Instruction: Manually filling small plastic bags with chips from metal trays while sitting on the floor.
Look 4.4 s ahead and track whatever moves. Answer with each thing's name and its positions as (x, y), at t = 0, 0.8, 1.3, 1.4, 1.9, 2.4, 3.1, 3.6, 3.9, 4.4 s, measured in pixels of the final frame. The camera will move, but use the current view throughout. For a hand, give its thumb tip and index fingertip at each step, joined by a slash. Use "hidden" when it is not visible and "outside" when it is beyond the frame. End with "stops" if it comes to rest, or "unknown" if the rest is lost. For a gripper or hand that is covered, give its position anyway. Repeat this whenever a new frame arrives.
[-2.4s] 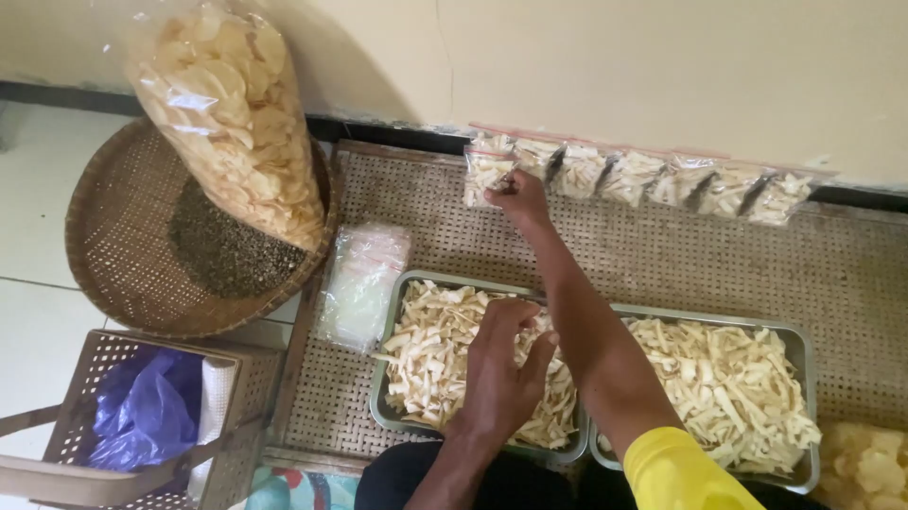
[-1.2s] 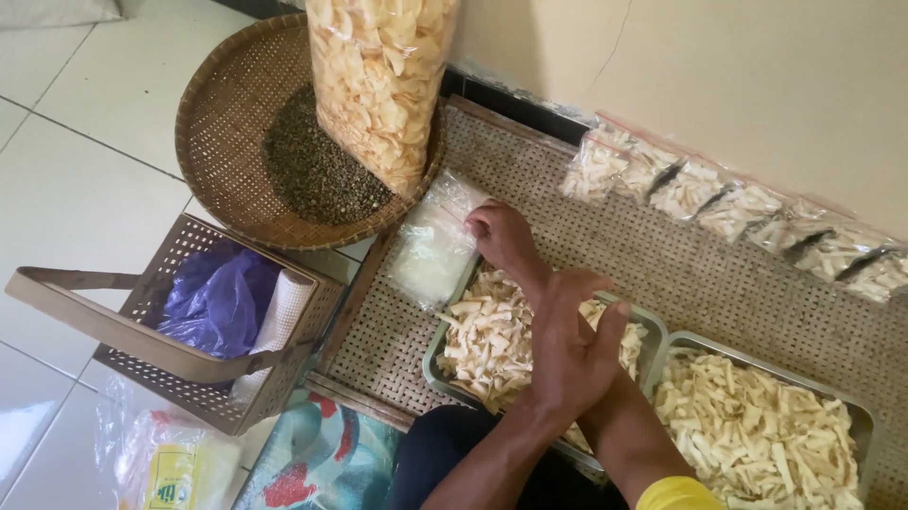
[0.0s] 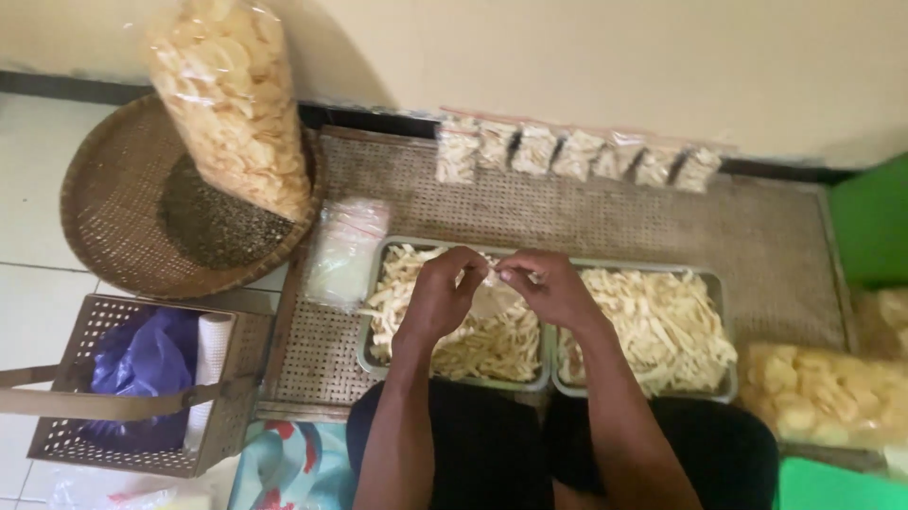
small clear zip bag: (491, 290) (557, 373) (593, 362) (593, 363) (614, 354) (605, 377) (579, 340) (599, 341) (582, 313) (551, 299)
left hand: (482, 268)/(489, 266) (554, 346)/(555, 352) (577, 367)/(581, 375) (579, 368)/(579, 375) (640, 419)/(609, 327) (614, 395)/(616, 356) (595, 367)/(593, 316) (617, 379)/(615, 320) (584, 335)/(580, 291) (583, 317)/(558, 282)
right hand: (504, 271)/(493, 267) (559, 360)/(563, 362) (617, 351)/(616, 345) (617, 352)/(616, 350) (634, 358)/(639, 352) (615, 361)/(615, 361) (605, 383)/(613, 351) (595, 353)/(600, 359) (595, 330)/(602, 310) (546, 358)/(546, 337)

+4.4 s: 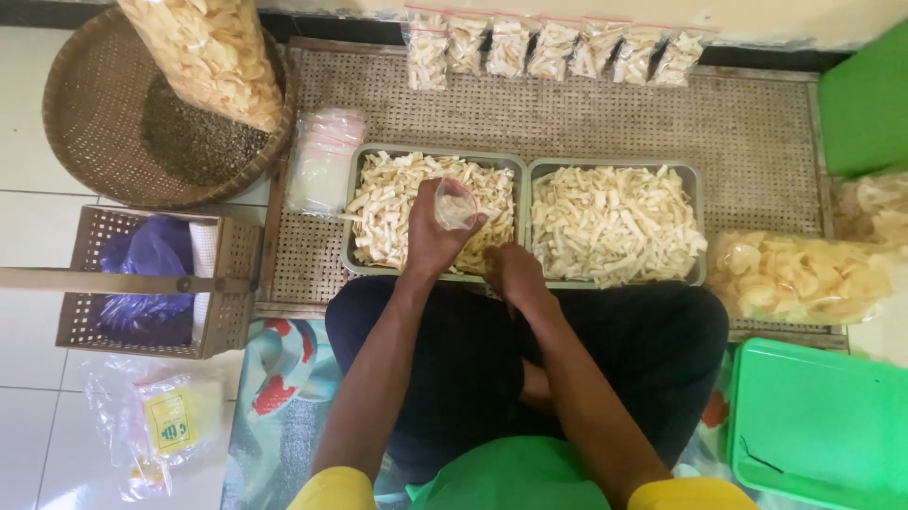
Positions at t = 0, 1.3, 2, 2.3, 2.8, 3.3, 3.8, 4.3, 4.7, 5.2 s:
small clear zip bag: (455, 208) (475, 218) (482, 226) (479, 227) (460, 211) (441, 205) (439, 203) (467, 212) stops
pale stick chip: hidden (509, 215) (492, 206) hidden hidden hidden hidden hidden hidden hidden
pinch of stick chips: hidden hidden hidden hidden hidden hidden (474, 228) (515, 198) (464, 195) hidden
left hand: (489, 218)/(458, 189) (499, 235)/(472, 192) (503, 249)/(482, 200) (503, 248)/(483, 200) (495, 225)/(463, 188) (480, 211)/(441, 182) (471, 208)/(434, 181) (488, 230)/(459, 190) (490, 236)/(466, 195) (493, 234)/(467, 192)
right hand: (485, 274)/(482, 254) (521, 223)/(520, 214) (497, 203)/(496, 194) (492, 214)/(482, 212) (500, 244)/(498, 235) (427, 258)/(442, 225) (477, 225)/(475, 222) (522, 179)/(526, 174) (466, 198)/(466, 193) (465, 196)/(459, 191)

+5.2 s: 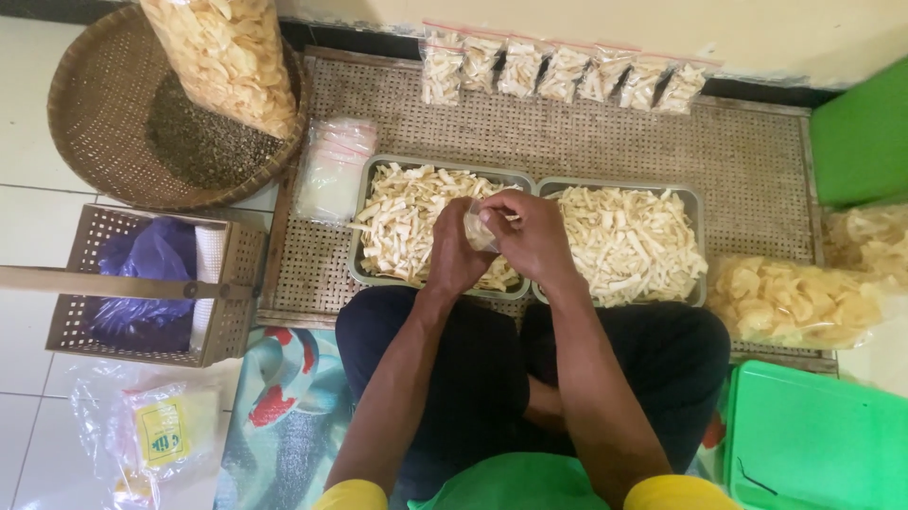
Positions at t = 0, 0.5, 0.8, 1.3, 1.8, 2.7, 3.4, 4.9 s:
small clear zip bag: (481, 227) (454, 222) (441, 215) (435, 207) (434, 208) (476, 220) (485, 227) (446, 208)
pinch of stick chips: hidden hidden hidden hidden hidden (506, 241) (486, 224) hidden
left hand: (506, 249)/(482, 207) (492, 226)/(443, 188) (480, 213)/(428, 185) (467, 203)/(424, 186) (466, 207)/(427, 192) (495, 233)/(468, 203) (505, 246)/(484, 211) (480, 214)/(446, 198)
right hand: (484, 211)/(478, 206) (462, 209)/(465, 195) (439, 227)/(441, 209) (459, 251)/(467, 229) (465, 254)/(470, 252) (502, 223)/(497, 216) (484, 202)/(486, 193) (466, 248)/(470, 230)

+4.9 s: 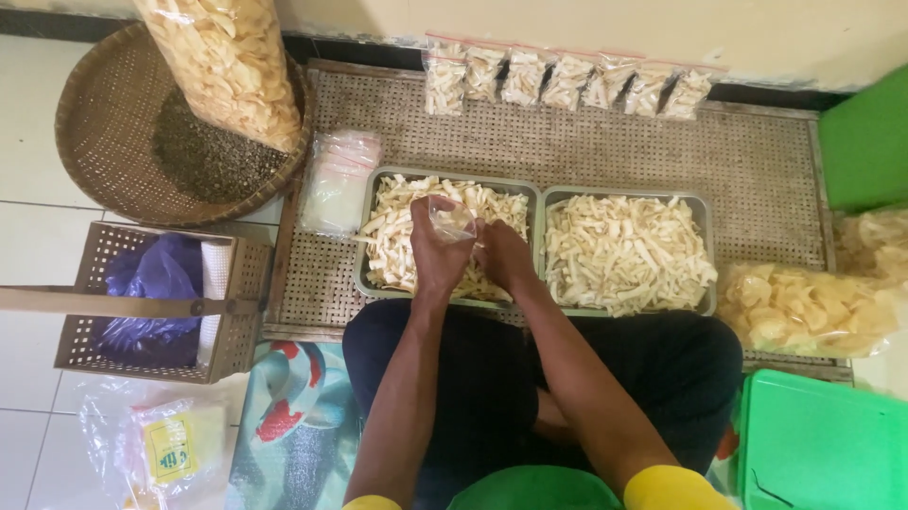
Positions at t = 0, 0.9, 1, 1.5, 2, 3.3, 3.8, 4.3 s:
small clear zip bag: (451, 220) (473, 225) (474, 226) (475, 229) (473, 231) (483, 233) (488, 207) (488, 222)
pinch of stick chips: hidden (530, 196) (527, 184) (480, 225) (473, 225) hidden hidden hidden
left hand: (485, 225)/(451, 210) (495, 237)/(465, 209) (497, 239)/(467, 209) (499, 240)/(469, 210) (499, 242)/(473, 212) (510, 246)/(479, 214) (528, 249)/(449, 179) (491, 245)/(473, 213)
right hand: (471, 257)/(475, 239) (527, 209)/(541, 203) (524, 197)/(538, 195) (480, 226)/(487, 223) (486, 234)/(486, 226) (501, 230)/(496, 225) (515, 187)/(512, 179) (498, 191)/(486, 186)

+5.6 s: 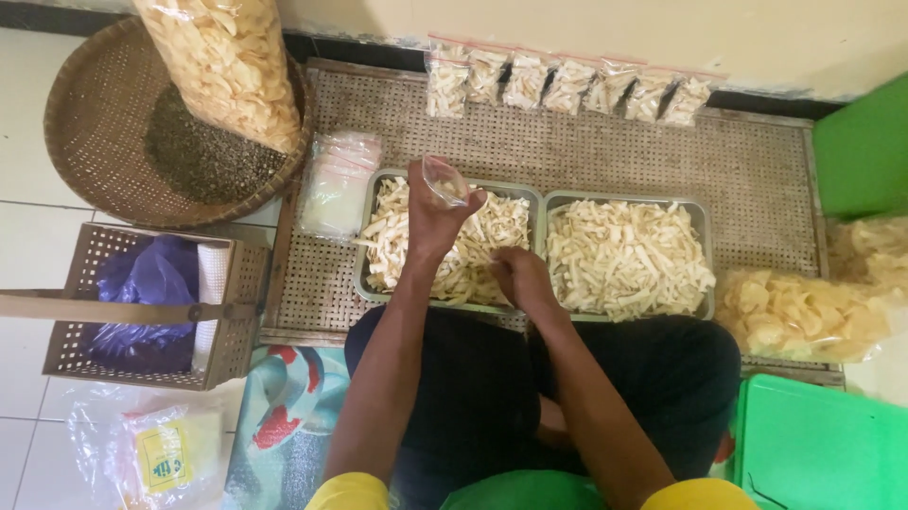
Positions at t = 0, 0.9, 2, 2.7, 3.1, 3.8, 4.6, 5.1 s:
small clear zip bag: (445, 183) (487, 208) (488, 209) (488, 208) (472, 195) (453, 187) (484, 203) (500, 215)
left hand: (488, 194)/(441, 161) (516, 220)/(487, 190) (513, 227)/(488, 188) (517, 230)/(491, 185) (511, 206)/(469, 177) (493, 195)/(451, 168) (510, 213)/(480, 179) (505, 230)/(494, 191)
right hand: (490, 264)/(492, 255) (510, 203)/(513, 200) (499, 225)/(495, 217) (495, 220)/(498, 221) (497, 247)/(505, 236) (465, 259)/(463, 251) (535, 222)/(535, 225) (526, 230)/(527, 233)

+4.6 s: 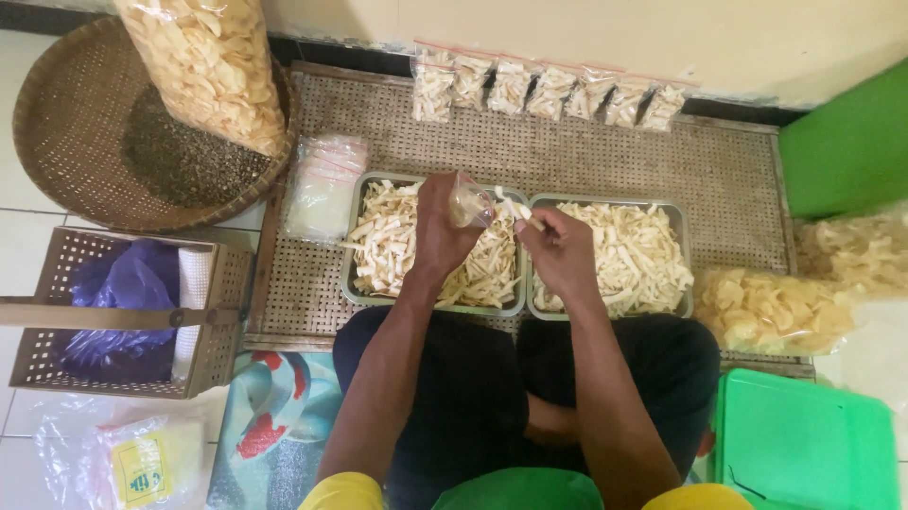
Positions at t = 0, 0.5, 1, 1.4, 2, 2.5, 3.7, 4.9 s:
small clear zip bag: (471, 204) (487, 216) (489, 216) (489, 215) (494, 222) (487, 257) (482, 210) (462, 199)
left hand: (497, 214)/(468, 181) (492, 231)/(480, 192) (497, 233)/(486, 193) (503, 235)/(486, 189) (527, 247)/(505, 198) (485, 259)/(532, 235) (466, 209)/(491, 182) (499, 206)/(460, 180)
right hand: (522, 222)/(522, 225) (513, 231)/(514, 234) (505, 223)/(505, 225) (512, 224)/(514, 228) (505, 213)/(513, 221) (515, 215)/(500, 227) (499, 195)/(506, 203) (453, 269)/(467, 239)

